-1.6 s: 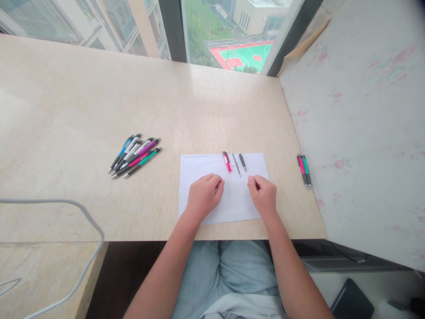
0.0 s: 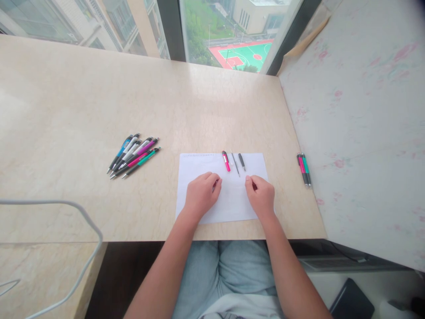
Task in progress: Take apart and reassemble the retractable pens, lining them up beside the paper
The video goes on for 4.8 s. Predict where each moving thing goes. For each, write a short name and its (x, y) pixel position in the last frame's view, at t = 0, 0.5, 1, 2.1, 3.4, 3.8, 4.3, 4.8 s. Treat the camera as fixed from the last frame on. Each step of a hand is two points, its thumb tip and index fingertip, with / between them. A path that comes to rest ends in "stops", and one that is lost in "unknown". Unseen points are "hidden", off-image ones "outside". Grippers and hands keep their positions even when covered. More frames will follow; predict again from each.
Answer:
pink pen barrel: (226, 161) (226, 161) (226, 161) (226, 161) (205, 170) (204, 170) (201, 168) (195, 166)
small white clicker piece: (233, 167) (233, 167) (233, 167) hidden (232, 166) (232, 165) (220, 174) (213, 183)
left hand: (219, 181)/(218, 186) (219, 181)/(218, 186) (219, 182)/(218, 186) (222, 183)/(222, 186) (214, 174)/(214, 174) (213, 173)/(213, 174) (210, 172)/(212, 171) (203, 168)/(206, 169)
right hand: (249, 179)/(254, 191) (249, 180)/(254, 192) (248, 180)/(253, 192) (230, 172)/(232, 171) (236, 168)/(236, 166) (234, 167)/(234, 166) (225, 174)/(224, 174) (217, 187)/(212, 184)

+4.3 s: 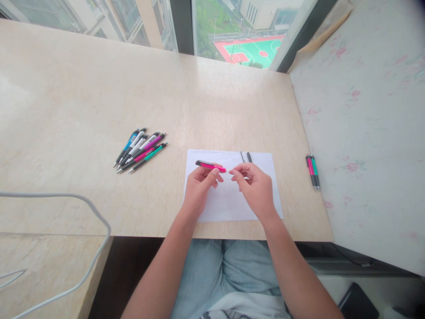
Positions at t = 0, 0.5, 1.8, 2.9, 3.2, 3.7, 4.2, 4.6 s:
pink pen barrel: (211, 166) (205, 163) (210, 166) (211, 167) (211, 167) (209, 167) (209, 167) (200, 164)
small white clicker piece: (229, 172) (220, 181) (227, 170) (226, 170) (225, 171) hidden hidden hidden
left hand: (219, 170)/(221, 169) (212, 165)/(215, 166) (216, 169)/(220, 168) (218, 171)/(222, 169) (216, 171)/(221, 169) (215, 170)/(218, 169) (215, 171)/(219, 170) (205, 166)/(208, 168)
right hand: (235, 172)/(233, 173) (225, 185)/(220, 182) (231, 176)/(228, 172) (229, 173)/(228, 173) (229, 174)/(227, 174) (227, 174)/(222, 174) (226, 174)/(223, 174) (248, 171)/(245, 170)

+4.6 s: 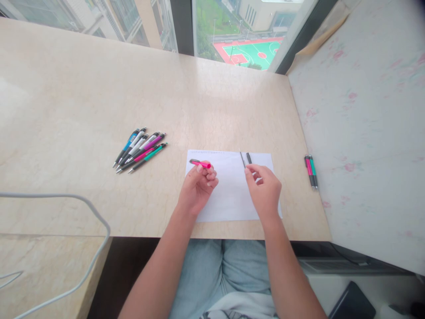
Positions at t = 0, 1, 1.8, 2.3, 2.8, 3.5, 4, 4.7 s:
pink pen barrel: (201, 164) (210, 165) (210, 165) (209, 165) (211, 166) (210, 167) (204, 164) (206, 165)
thin ink refill: (244, 163) (235, 165) (232, 174) (250, 174) (242, 174) (233, 173) (222, 165) (221, 166)
left hand: (206, 166)/(208, 168) (217, 169)/(220, 168) (216, 169)/(219, 169) (216, 168)/(219, 169) (218, 169)/(221, 170) (219, 171)/(222, 171) (209, 166)/(211, 166) (213, 167)/(216, 166)
right hand: (248, 171)/(244, 170) (243, 176)/(241, 177) (244, 186)/(240, 182) (265, 179)/(263, 178) (256, 179)/(254, 179) (248, 174)/(245, 179) (247, 174)/(243, 167) (248, 166)/(245, 167)

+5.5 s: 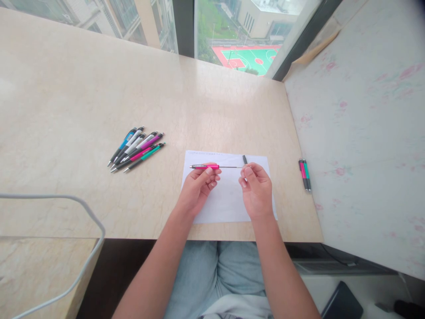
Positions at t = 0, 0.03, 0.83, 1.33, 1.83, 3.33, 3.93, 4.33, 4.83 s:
black pen grip with silver tip: (245, 160) (245, 160) (245, 160) (245, 160) (245, 160) (254, 170) (240, 171) (236, 172) (237, 172)
right hand: (246, 168)/(246, 168) (246, 168)/(245, 168) (235, 170)/(236, 168) (234, 173)/(235, 170) (249, 171)/(250, 167) (267, 173)/(268, 171) (253, 174)/(253, 172) (248, 174)/(248, 172) (245, 176)/(245, 172)

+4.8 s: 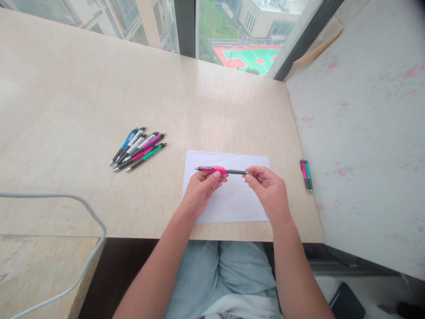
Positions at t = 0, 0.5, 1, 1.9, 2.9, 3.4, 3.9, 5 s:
black pen grip with silver tip: (238, 172) (238, 174) (238, 174) (239, 177) (236, 176) (238, 179) (236, 178) (221, 189)
right hand: (247, 176)/(246, 172) (247, 175)/(246, 181) (248, 176)/(247, 183) (249, 175)/(247, 190) (243, 180)/(241, 180) (247, 180)/(246, 190) (244, 181)/(243, 185) (238, 185)/(231, 199)

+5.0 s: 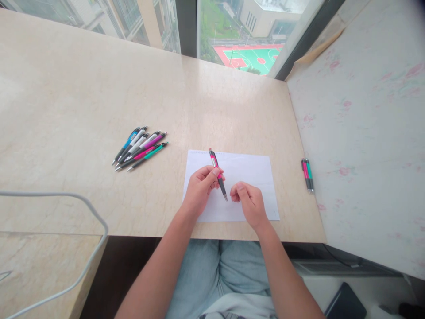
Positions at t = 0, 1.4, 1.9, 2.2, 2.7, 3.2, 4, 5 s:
pink pen barrel: (215, 163) (279, 176) (286, 177) (286, 177) (285, 178) (276, 175) (257, 158) (251, 156)
black pen grip with silver tip: (222, 189) (255, 190) (257, 188) (257, 188) (260, 189) (262, 184) (239, 153) (234, 154)
left hand: (220, 170)/(223, 174) (214, 168)/(223, 172) (212, 167)/(223, 169) (212, 167)/(224, 170) (214, 168)/(225, 171) (230, 184)/(235, 180) (232, 191)/(234, 189) (233, 186)/(231, 174)
right hand: (239, 184)/(232, 198) (296, 166)/(288, 176) (306, 168)/(292, 175) (308, 170)/(293, 175) (310, 166)/(295, 165) (284, 158)/(280, 151) (234, 144)/(235, 150) (232, 147)/(235, 157)

